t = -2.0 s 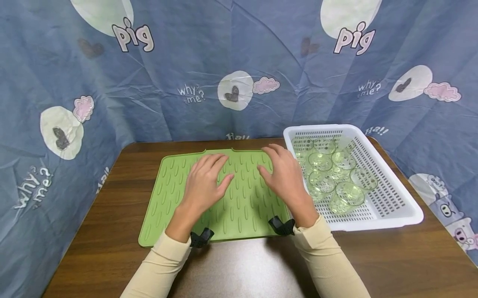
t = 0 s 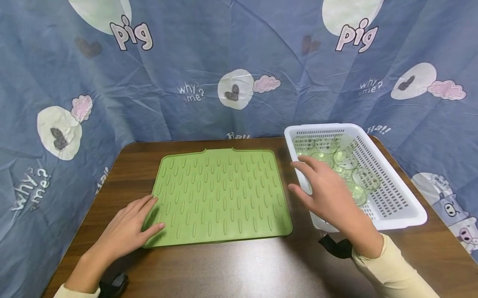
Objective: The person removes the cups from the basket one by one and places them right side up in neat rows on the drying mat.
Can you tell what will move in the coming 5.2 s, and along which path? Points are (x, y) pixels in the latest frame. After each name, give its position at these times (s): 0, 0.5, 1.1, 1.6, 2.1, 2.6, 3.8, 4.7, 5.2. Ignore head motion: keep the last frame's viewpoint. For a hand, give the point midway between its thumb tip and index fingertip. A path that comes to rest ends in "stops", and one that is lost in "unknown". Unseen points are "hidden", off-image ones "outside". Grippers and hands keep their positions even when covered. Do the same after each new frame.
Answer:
left hand: (156, 210) (149, 220) (150, 227) stops
right hand: (284, 174) (310, 176) (324, 175) (335, 180) (342, 190) (338, 194) stops

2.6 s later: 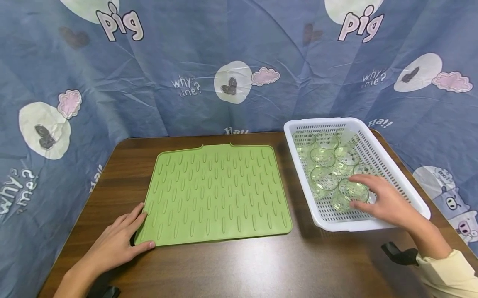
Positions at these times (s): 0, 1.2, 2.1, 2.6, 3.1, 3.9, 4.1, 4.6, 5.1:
clear green glass cup: (350, 195) (348, 197) (348, 196) (349, 196) (354, 189) (372, 172) (367, 169) (358, 156) (318, 139)
right hand: (340, 191) (338, 193) (335, 195) (336, 193) (342, 186) (359, 169) (356, 165) (345, 152) (306, 136)

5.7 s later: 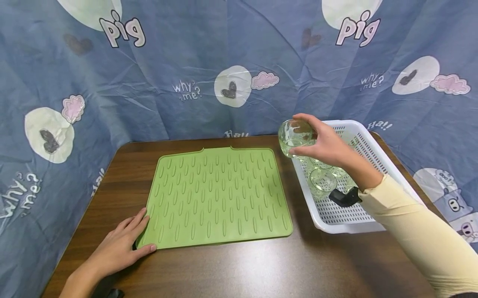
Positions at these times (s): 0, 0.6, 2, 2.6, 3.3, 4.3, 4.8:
clear green glass cup: (297, 138) (266, 136) (211, 151) (196, 153) (179, 159) (172, 162) (169, 163)
right hand: (283, 134) (253, 132) (201, 145) (188, 146) (173, 156) (166, 158) (164, 159)

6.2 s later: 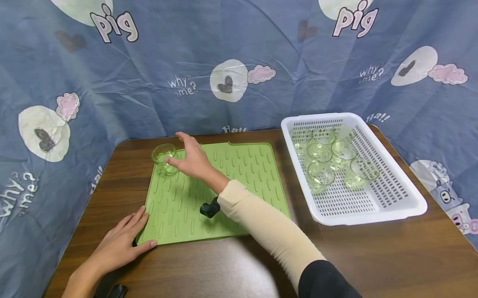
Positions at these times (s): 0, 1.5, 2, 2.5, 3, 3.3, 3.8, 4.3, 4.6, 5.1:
right hand: (166, 146) (309, 158) (356, 159) (357, 163) (349, 167) (347, 169) (344, 170) (342, 173) (341, 174) (345, 170)

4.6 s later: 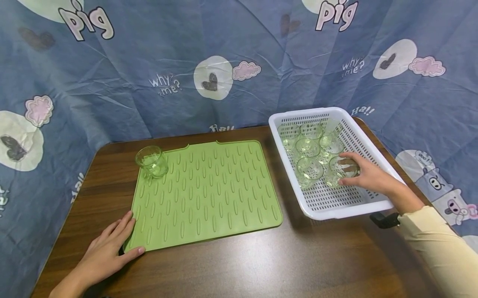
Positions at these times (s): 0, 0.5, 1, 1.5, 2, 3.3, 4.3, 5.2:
clear green glass cup: (341, 171) (343, 167) (356, 156) (362, 157) (366, 146) (314, 143) (259, 135) (232, 135)
right hand: (330, 168) (333, 164) (345, 153) (352, 153) (357, 142) (302, 140) (249, 134) (220, 131)

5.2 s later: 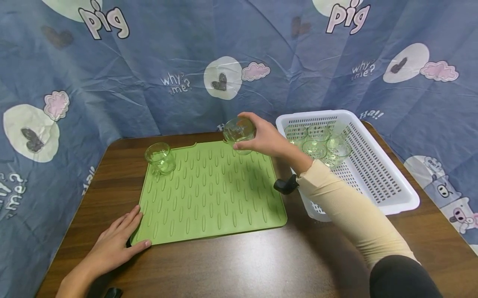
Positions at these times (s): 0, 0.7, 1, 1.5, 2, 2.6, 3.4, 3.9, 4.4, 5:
clear green glass cup: (240, 134) (227, 140) (221, 141) (211, 142) (204, 147) (200, 147) (188, 152) stops
right hand: (229, 130) (216, 137) (210, 138) (201, 137) (196, 140) (194, 141) (183, 148) stops

